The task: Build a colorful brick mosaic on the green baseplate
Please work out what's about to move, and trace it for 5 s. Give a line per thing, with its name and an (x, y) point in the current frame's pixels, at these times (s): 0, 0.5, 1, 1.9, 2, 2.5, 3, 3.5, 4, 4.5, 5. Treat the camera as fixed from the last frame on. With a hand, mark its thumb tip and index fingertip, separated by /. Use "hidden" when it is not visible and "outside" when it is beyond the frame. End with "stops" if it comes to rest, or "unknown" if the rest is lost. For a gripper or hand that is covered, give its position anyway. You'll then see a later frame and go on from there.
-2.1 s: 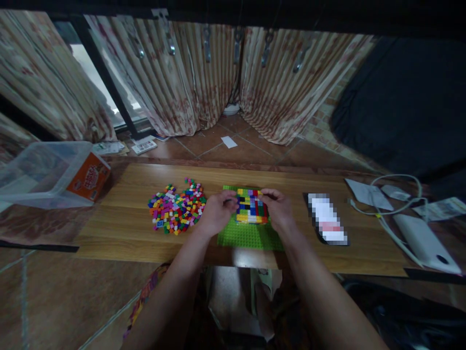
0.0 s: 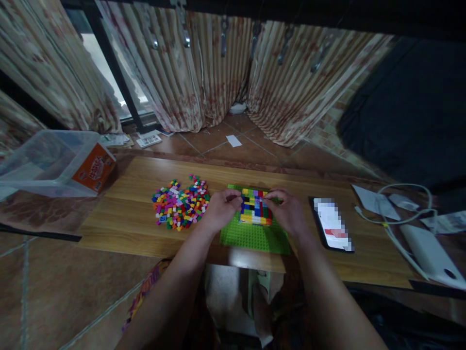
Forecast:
handful of small colorful bricks: hidden hidden hidden hidden hidden hidden hidden (175, 195) (131, 201) (133, 201) (136, 199)
left hand: (243, 200)/(244, 198) (241, 200)/(243, 198) (213, 181)/(212, 179) (160, 174)/(160, 174) (159, 174)/(158, 174) (158, 174)/(158, 173) (159, 176)/(158, 175) (164, 181)/(164, 180) (115, 186)/(115, 183) (119, 184)/(119, 182) (126, 183)/(123, 181)
right hand: (265, 199)/(264, 199) (263, 198)/(267, 198) (277, 191)/(279, 191) (219, 214)/(220, 211) (217, 212)/(217, 208) (188, 209)/(185, 205) (190, 200)/(185, 204) (176, 183)/(173, 183) (182, 183)/(186, 175) (181, 192)/(188, 193) (181, 188)/(190, 195)

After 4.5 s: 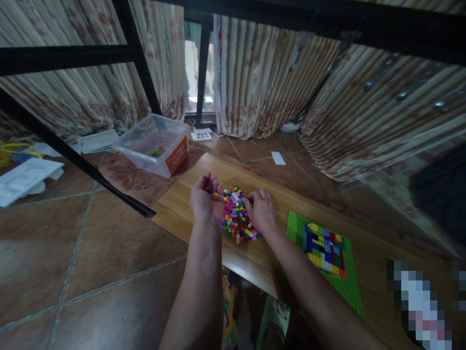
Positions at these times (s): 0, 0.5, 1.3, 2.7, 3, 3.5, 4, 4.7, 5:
handful of small colorful bricks: (213, 195) (216, 195) (243, 200) (234, 196) stops
left hand: (207, 177)/(209, 175) (212, 177)/(212, 175) (243, 186)/(245, 183) (232, 182)/(236, 180) stops
right hand: (243, 199)/(247, 201) (245, 195)/(249, 203) (275, 181)/(268, 187) (248, 203)/(257, 206) (249, 203)/(256, 206) (251, 205)/(254, 208) (255, 206)/(255, 206) (254, 204)/(255, 205) (252, 202)/(254, 207)

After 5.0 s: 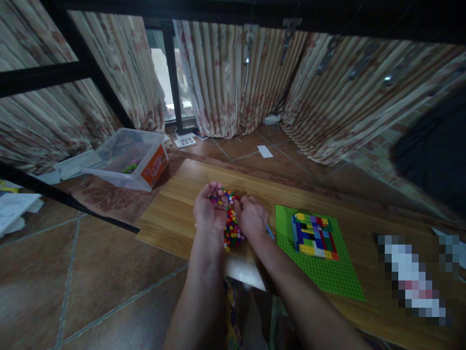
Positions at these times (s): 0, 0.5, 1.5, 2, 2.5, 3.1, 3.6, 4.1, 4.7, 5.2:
handful of small colorful bricks: (216, 199) (217, 200) (222, 201) (222, 201) (225, 204) (236, 201) (213, 201) (211, 200) (223, 201) (245, 206)
left hand: (214, 187)/(215, 185) (215, 187)/(217, 185) (219, 186)/(222, 185) (220, 187)/(222, 185) (223, 190)/(225, 188) (233, 188)/(235, 187) (207, 186)/(210, 187) (204, 186)/(208, 186) (221, 186)/(223, 186) (243, 189)/(248, 190)
right hand: (237, 202)/(241, 207) (239, 202)/(242, 205) (237, 200)/(241, 207) (237, 198)/(240, 207) (263, 174)/(257, 195) (261, 165)/(248, 186) (265, 220)/(267, 221) (265, 220)/(262, 215) (339, 207)/(337, 204) (327, 226)/(322, 225)

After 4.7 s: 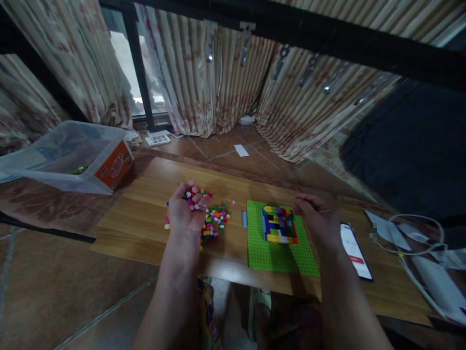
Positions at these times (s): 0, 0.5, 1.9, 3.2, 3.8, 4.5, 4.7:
handful of small colorful bricks: (192, 200) (214, 203) (259, 216) (270, 224) (258, 220) stops
small red brick: hidden hidden hidden (277, 213) (301, 208) (287, 214) (287, 214)
left hand: (190, 186)/(191, 185) (213, 187)/(216, 187) (256, 200)/(270, 199) (276, 211)/(275, 212) (262, 209)/(268, 207) stops
right hand: (296, 199)/(295, 197) (289, 217)/(286, 216) (287, 208)/(282, 204) (281, 213)/(276, 211) (303, 209)/(301, 207) (288, 216)/(286, 216) (289, 216)/(286, 216)

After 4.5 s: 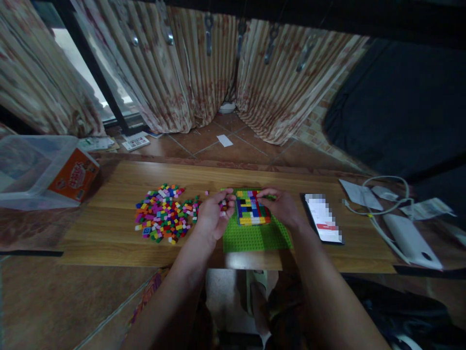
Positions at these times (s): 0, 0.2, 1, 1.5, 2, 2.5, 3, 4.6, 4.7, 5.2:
handful of small colorful bricks: (224, 206) (223, 206) (229, 209) (234, 210) (234, 212) (234, 215) (228, 212) (227, 212) (229, 212) (235, 216)
small teal brick: hidden hidden hidden hidden (244, 200) (244, 198) (260, 190) (261, 203) stops
left hand: (227, 194)/(231, 191) (227, 195)/(232, 191) (224, 186)/(239, 191) (236, 192)/(241, 196) unknown
right hand: (258, 199)/(257, 199) (259, 199)/(257, 199) (253, 196)/(250, 192) (243, 202)/(239, 202) (245, 202)/(242, 198) (244, 202)/(241, 201) (262, 192)/(257, 191) (260, 190)/(262, 187) (268, 185)/(267, 182) (246, 199)/(242, 201)

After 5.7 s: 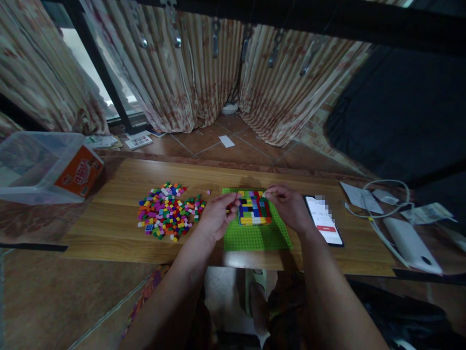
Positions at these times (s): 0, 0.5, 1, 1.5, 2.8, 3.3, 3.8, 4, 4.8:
small white brick: (264, 193) (256, 198) (256, 199) hidden hidden hidden hidden hidden hidden
left hand: (240, 194)/(241, 197) (238, 195)/(240, 197) (238, 195)/(241, 198) (224, 187)/(238, 193) (238, 197)/(239, 199) (241, 199)/(242, 200) (234, 197)/(236, 196) stops
right hand: (267, 193)/(264, 196) (257, 199)/(256, 201) (255, 199)/(257, 197) (255, 197)/(257, 197) (241, 202)/(238, 200) (246, 201)/(240, 199) (255, 198)/(252, 199) (254, 198)/(251, 199) (253, 193)/(254, 191)

